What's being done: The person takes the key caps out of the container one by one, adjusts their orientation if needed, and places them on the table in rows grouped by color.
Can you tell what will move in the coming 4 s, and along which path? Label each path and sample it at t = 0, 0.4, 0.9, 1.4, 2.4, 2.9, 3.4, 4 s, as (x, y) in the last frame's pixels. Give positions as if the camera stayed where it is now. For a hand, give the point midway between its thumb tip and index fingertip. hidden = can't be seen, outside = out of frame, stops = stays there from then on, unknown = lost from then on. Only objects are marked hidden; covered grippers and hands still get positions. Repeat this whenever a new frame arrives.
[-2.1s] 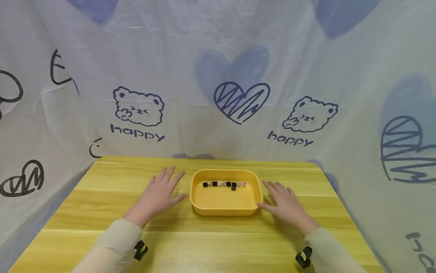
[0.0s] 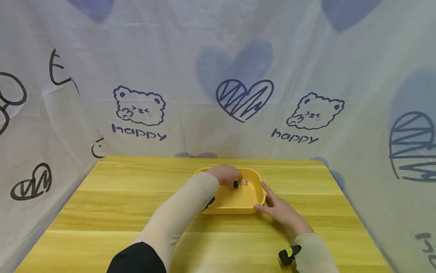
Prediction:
black keycap: (236, 186) (236, 187) (236, 187) (233, 188) (233, 200) (242, 207) (247, 223) (247, 236)
left hand: (234, 185) (237, 184) (233, 185) (231, 184) (233, 198) (241, 205) (246, 222) (245, 233)

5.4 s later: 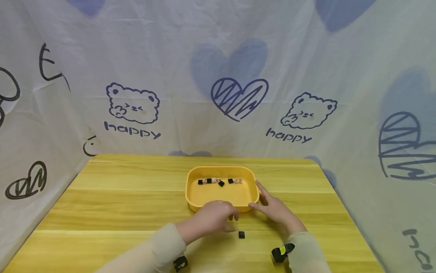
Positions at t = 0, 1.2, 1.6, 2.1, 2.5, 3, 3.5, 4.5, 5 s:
black keycap: (221, 184) (221, 184) (223, 184) (224, 184) (223, 185) (222, 185) (223, 186) (229, 202) (231, 224)
left hand: (233, 221) (221, 183) (223, 184) (223, 183) (219, 184) (220, 186) (222, 187) (229, 203) (232, 223)

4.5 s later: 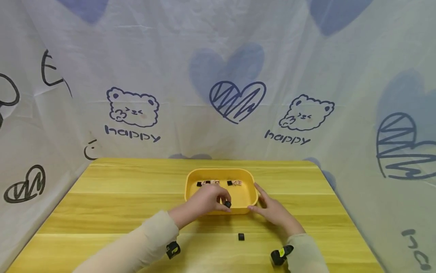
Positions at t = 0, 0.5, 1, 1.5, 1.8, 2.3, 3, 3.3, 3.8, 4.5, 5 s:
black keycap: (228, 204) (230, 225) (233, 232) (233, 234) (233, 235) stops
left hand: (228, 204) (231, 225) (232, 230) (233, 234) (232, 234) (230, 234) (232, 234) (233, 234) (232, 219) (227, 191) (230, 185)

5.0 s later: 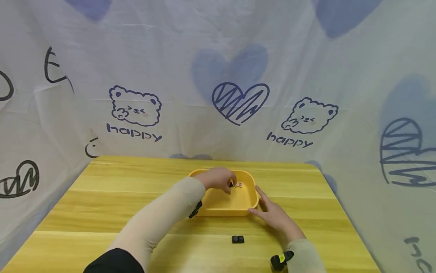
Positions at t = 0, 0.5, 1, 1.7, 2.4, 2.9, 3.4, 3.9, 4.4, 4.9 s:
black keycap: (231, 184) (230, 185) (231, 189) (227, 197) (224, 194) (227, 197) (229, 206) (226, 222) (227, 235) (229, 238)
left hand: (231, 186) (231, 185) (231, 189) (225, 197) (225, 193) (227, 196) (228, 204) (225, 221) (225, 232) (226, 236)

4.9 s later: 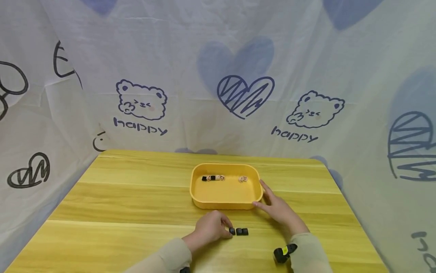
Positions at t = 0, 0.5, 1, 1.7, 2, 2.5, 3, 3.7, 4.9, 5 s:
black keycap: (204, 178) (204, 178) (204, 178) (204, 178) (204, 178) (204, 178) (208, 178) hidden (225, 190) (229, 190)
left hand: (230, 228) (231, 228) (232, 227) (224, 199) (215, 187) (210, 180) (208, 178) (212, 181) (227, 189) (230, 190)

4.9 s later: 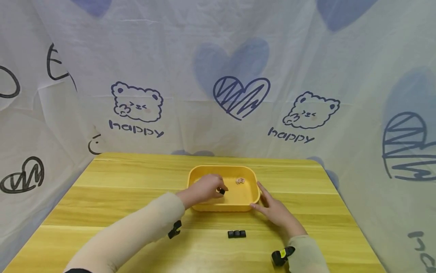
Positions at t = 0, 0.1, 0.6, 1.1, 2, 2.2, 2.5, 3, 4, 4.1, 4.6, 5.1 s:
black keycap: (222, 191) (225, 191) (227, 200) (226, 215) (222, 231) (223, 233) (224, 233) stops
left hand: (224, 191) (227, 191) (229, 197) (226, 211) (223, 227) (223, 228) (223, 230) (225, 230) (229, 220) (229, 214) (220, 191) (212, 181)

